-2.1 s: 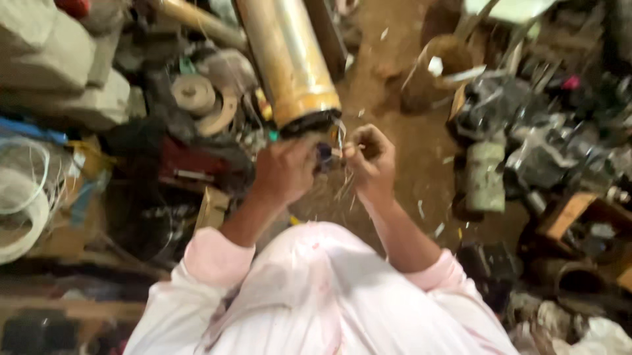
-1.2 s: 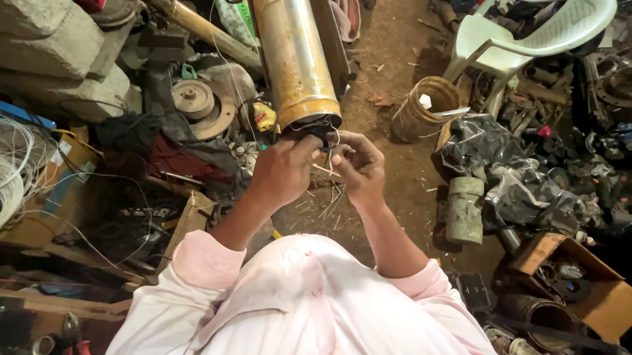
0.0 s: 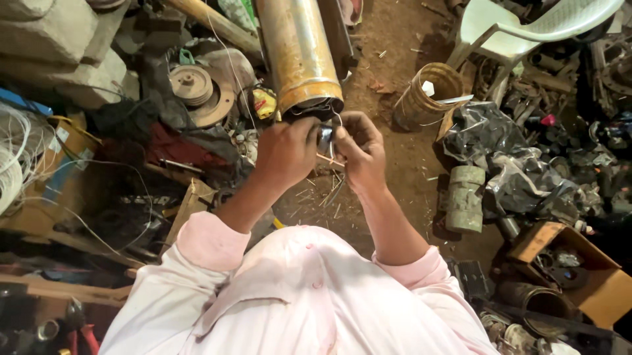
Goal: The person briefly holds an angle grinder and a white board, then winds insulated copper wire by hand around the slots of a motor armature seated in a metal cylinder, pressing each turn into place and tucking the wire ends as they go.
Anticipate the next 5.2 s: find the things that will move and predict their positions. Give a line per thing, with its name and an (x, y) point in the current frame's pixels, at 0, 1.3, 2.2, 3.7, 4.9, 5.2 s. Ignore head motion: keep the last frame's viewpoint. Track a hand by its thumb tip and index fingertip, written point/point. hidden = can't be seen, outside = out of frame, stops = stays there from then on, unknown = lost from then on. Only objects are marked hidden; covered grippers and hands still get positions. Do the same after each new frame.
left hand: (315, 133)/(316, 123) (329, 136)/(326, 132) (324, 130)/(309, 127) (319, 134)/(316, 131) (314, 140)/(317, 131) (315, 143)/(316, 134)
right hand: (340, 130)/(339, 127) (333, 140)/(337, 142) (340, 133)/(339, 131) (341, 125)/(338, 127) (331, 138)/(334, 145) (326, 134)/(335, 144)

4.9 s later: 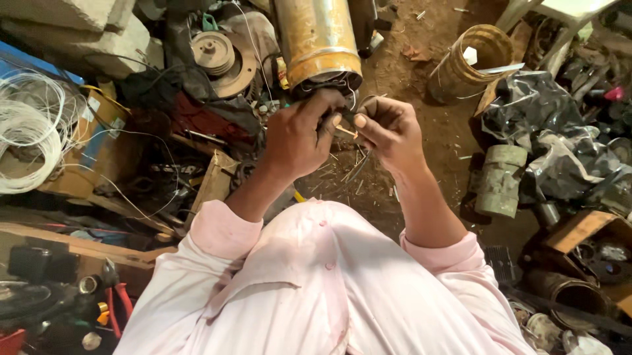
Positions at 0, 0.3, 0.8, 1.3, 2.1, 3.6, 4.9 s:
strip of black tape: (348, 116) (343, 115) (346, 107) (342, 111) (350, 108) (343, 88) (340, 90)
left hand: (336, 117)/(340, 107) (337, 121)/(339, 110) (339, 103)/(329, 102) (340, 116)/(337, 110) (346, 120)/(338, 110) (342, 106)/(335, 92) (323, 101)/(332, 90)
right hand: (356, 115)/(359, 122) (350, 110)/(360, 121) (357, 112)/(355, 101) (348, 108)/(353, 109) (376, 101)/(380, 100) (362, 92)/(349, 84) (356, 100)/(349, 90)

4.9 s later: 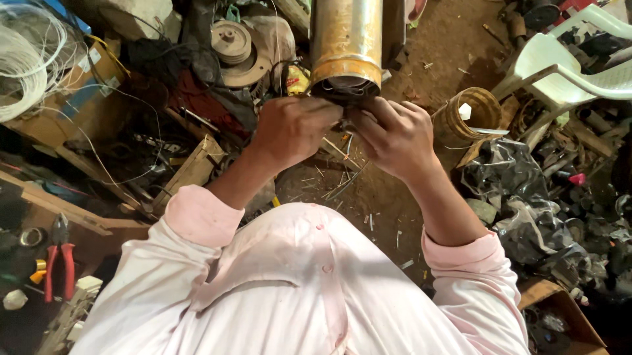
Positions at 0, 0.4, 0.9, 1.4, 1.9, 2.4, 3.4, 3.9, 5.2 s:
black electrical tape roll: (32, 237) (32, 237) (32, 237) (32, 237) hidden hidden (272, 178) (263, 149) (246, 137)
strip of black tape: (346, 112) (352, 113) hidden hidden hidden hidden (348, 130) stops
strip of black tape: hidden hidden hidden hidden hidden hidden hidden (293, 161) (258, 141)
left hand: (328, 119)/(339, 111) (332, 112)/(346, 105) (336, 95)/(339, 87) (354, 102)/(361, 77) (69, 223)/(56, 226) (143, 183)/(132, 189) (278, 199)/(277, 176) (252, 149)/(253, 125) (231, 128)/(233, 111)
right hand: (358, 126)/(355, 115) (362, 122)/(360, 117) (371, 102)/(374, 96) (380, 125)/(384, 114) (299, 171)/(301, 154) (256, 176)/(252, 165) (287, 187)/(293, 175) (308, 166)/(311, 171) (260, 152)/(259, 138)

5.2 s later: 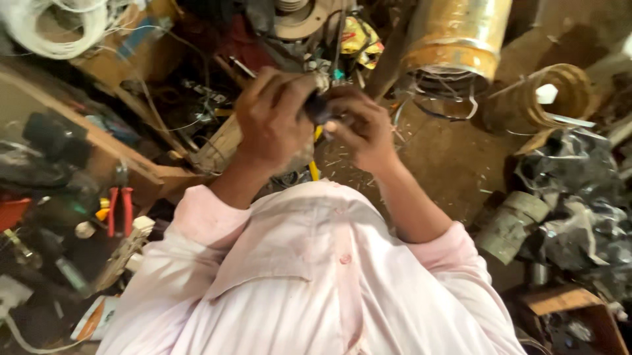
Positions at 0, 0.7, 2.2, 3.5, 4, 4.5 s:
strip of black tape: (329, 114) hidden (390, 164) (426, 104) (437, 106) (436, 109)
left hand: (303, 97)/(311, 78) (170, 142)/(162, 148) (384, 153)/(378, 149) (414, 86)/(407, 79) (422, 101)/(442, 82) (423, 100)/(417, 92)
right hand: (327, 125)/(327, 108) (254, 180)/(256, 177) (393, 172)/(396, 171) (424, 114)/(425, 109) stops

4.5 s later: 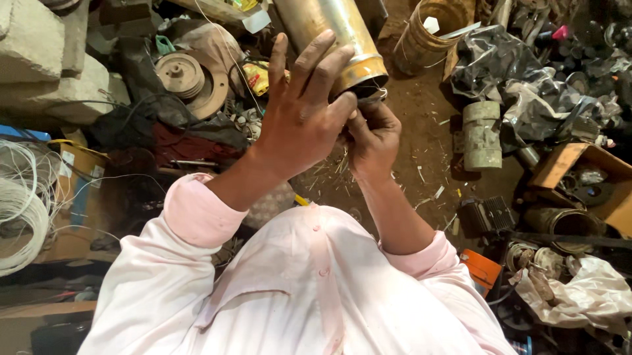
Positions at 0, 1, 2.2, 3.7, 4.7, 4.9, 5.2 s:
strip of black tape: (358, 106) (346, 104) (324, 90) (320, 80) (326, 90) (328, 97) (329, 103)
left hand: (345, 108)/(337, 105) (331, 92)/(324, 91) (312, 92)/(306, 81) (302, 76)/(296, 75) (305, 93)/(313, 87) (310, 104)/(312, 92) (309, 111)/(310, 96)
right hand: (352, 109)/(351, 108) (359, 98)/(354, 93) (330, 95)/(339, 77) (335, 85)/(338, 65) (337, 96)/(341, 74) (337, 110)/(347, 80) (334, 121)/(337, 100)

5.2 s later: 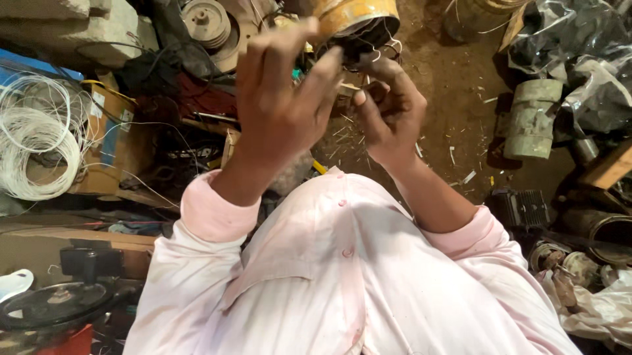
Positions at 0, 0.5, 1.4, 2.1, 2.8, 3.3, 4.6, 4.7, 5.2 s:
strip of black tape: (357, 69) (360, 63) (356, 65) (357, 83) (343, 64) (343, 74) (351, 64) (346, 55) (342, 52)
left hand: (331, 77)/(333, 60) (336, 71)/(346, 48) (344, 70)/(344, 61) (341, 80)/(346, 67) (336, 67)/(328, 56) (329, 77)/(330, 66) (339, 71)/(337, 56) (336, 62)/(329, 52) (338, 55)/(325, 52)
right hand: (361, 91)/(368, 67) (361, 79)/(364, 31) (353, 77)/(357, 78) (362, 91)/(373, 79) (354, 64)/(364, 58) (349, 86)/(352, 60) (352, 80)/(368, 55) (352, 73)/(362, 42) (358, 48)/(374, 36)

